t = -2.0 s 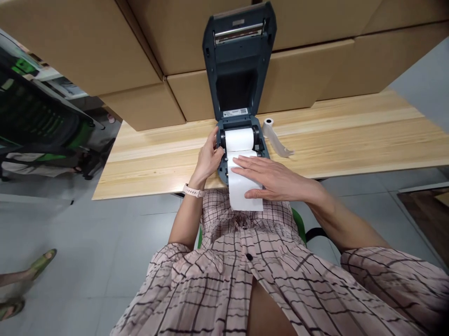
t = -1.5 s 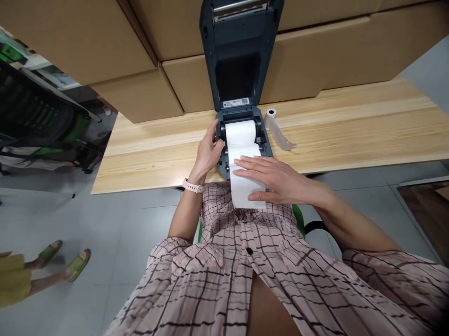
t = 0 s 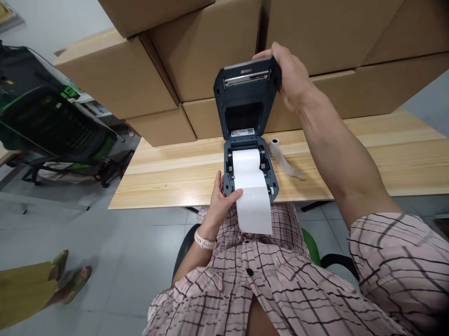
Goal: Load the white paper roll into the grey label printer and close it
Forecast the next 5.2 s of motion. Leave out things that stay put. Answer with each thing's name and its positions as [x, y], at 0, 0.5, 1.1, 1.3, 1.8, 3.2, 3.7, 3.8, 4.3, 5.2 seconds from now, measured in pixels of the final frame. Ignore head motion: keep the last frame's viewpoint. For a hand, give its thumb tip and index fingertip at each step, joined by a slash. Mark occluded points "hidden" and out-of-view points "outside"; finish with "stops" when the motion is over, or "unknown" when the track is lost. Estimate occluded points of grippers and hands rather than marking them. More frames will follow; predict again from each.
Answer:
grey label printer with hinged lid: [246, 135] [248, 162] [248, 165] [248, 165] [248, 164] [250, 143] [245, 134] stops
large white label roll: [246, 160] [255, 211] [255, 211] [255, 211] [253, 218] [246, 161] [246, 161] [246, 161] [246, 161] [311, 145]
left hand: [243, 188]/[220, 168] [225, 169]/[220, 152] [229, 179]/[219, 161] [228, 200]/[228, 199] [253, 215]/[253, 218] [211, 150]/[217, 133] [232, 166]/[227, 153] [230, 167]/[228, 154] [229, 168]/[232, 159] [229, 168]/[232, 158]
right hand: [271, 47]/[250, 63] [274, 182]/[256, 169] [272, 190]/[254, 178] [273, 188]/[254, 176] [264, 186]/[249, 175] [281, 122]/[273, 91] [264, 66]/[280, 42] [258, 98]/[259, 81] [241, 172]/[233, 157] [310, 155]/[306, 137]

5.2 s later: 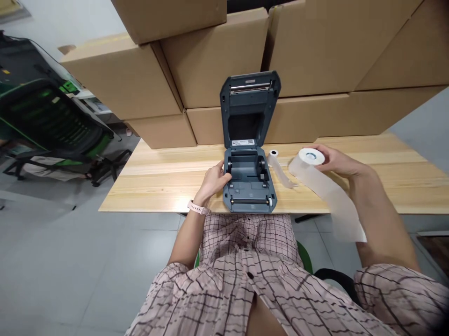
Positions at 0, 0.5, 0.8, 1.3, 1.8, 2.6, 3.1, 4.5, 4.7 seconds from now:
small white paper roll: [273, 156] [272, 155] [271, 155] [244, 168] [247, 177] [243, 178] [246, 178] stops
left hand: [228, 176]/[232, 166] [228, 176]/[231, 163] [228, 177]/[231, 162] [229, 176]/[230, 161] [234, 174]/[231, 158] [235, 174]/[232, 157] [237, 174]/[231, 158] stops
right hand: [307, 168]/[304, 151] [277, 158]/[270, 149] [271, 164]/[271, 159] [245, 174]/[248, 170] [244, 179]/[240, 180] [248, 194]/[235, 191] [253, 201]/[238, 196] [253, 207]/[237, 207] [250, 214]/[237, 209]

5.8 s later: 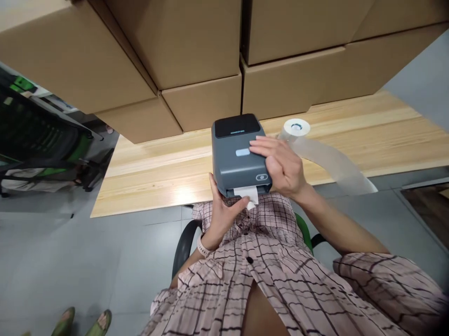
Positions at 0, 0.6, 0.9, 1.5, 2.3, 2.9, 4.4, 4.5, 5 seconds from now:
grey label printer with hinged lid: [240, 153] [242, 155] [241, 156] [240, 156] [242, 146] [236, 125] stops
small white paper roll: [246, 195] [249, 199] [249, 199] [251, 200] [239, 162] [239, 162] [267, 143] stops
left hand: [249, 197]/[210, 169] [233, 176]/[209, 159] [217, 193]/[213, 181] [256, 197]/[261, 209] [214, 159]/[211, 153] [228, 157]/[217, 146] [221, 161]/[216, 141] stops
right hand: [270, 158]/[248, 151] [264, 175]/[246, 164] [264, 170]/[245, 165] [256, 177]/[239, 170] [281, 139]/[266, 93] [254, 88]/[243, 83] [269, 149]/[262, 144] [269, 149]/[261, 142] [298, 143]/[284, 129]

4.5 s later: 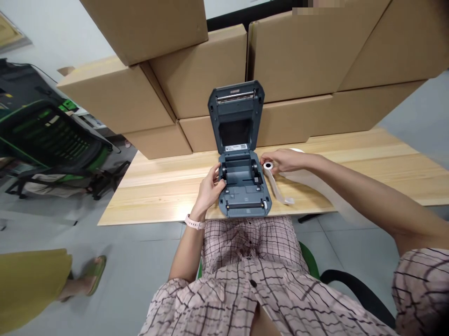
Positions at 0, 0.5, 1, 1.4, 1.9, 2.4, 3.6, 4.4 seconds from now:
large white label roll: [296, 152] [294, 160] [285, 153] [238, 175] [235, 177] [236, 176] [238, 175] [238, 173]
right hand: [270, 173]/[263, 167] [297, 170]/[285, 157] [277, 173]/[264, 154] [244, 184]/[235, 167] [237, 183]/[230, 170] [266, 207]/[245, 189] [250, 213]/[234, 205] [254, 217]/[234, 209]

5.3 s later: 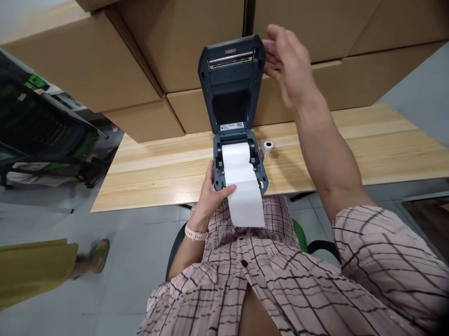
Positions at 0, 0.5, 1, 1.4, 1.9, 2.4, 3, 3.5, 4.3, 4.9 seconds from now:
grey label printer with hinged lid: [236, 129] [240, 149] [238, 159] [239, 160] [238, 162] [239, 161] [239, 160] [239, 160] [235, 129] [237, 125]
large white label roll: [236, 154] [237, 155] [246, 212] [246, 212] [246, 214] [246, 212] [245, 211] [245, 211] [245, 211] [235, 156]
left hand: [237, 183]/[214, 156] [230, 203]/[201, 178] [225, 172]/[207, 154] [227, 175]/[212, 156] [233, 205]/[228, 199] [242, 209]/[241, 213] [224, 188]/[213, 168] [214, 190]/[212, 167] [222, 161]/[216, 148] [219, 162]/[217, 150]
right hand: [279, 30]/[257, 29] [286, 114]/[250, 105] [261, 177]/[241, 171] [261, 179]/[244, 174] [260, 177]/[243, 173] [249, 176]/[238, 170] [260, 184]/[264, 158] [265, 185]/[267, 160] [248, 40]/[253, 41] [230, 156]/[227, 143]

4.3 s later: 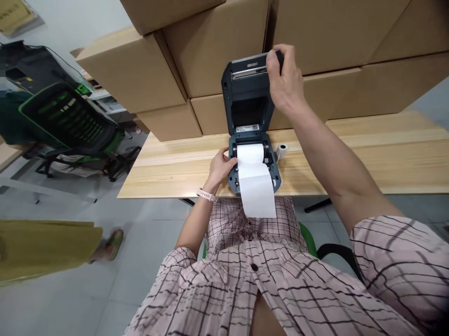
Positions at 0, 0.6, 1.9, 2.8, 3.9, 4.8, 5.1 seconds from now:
large white label roll: [250, 154] [249, 155] [314, 146] [306, 144] stops
small white paper roll: [282, 149] [282, 149] [282, 149] [291, 146] hidden [250, 163] [249, 163]
right hand: [268, 52]/[272, 52] [243, 155]/[241, 143] [321, 148]/[320, 124] [288, 153]/[289, 149] unknown

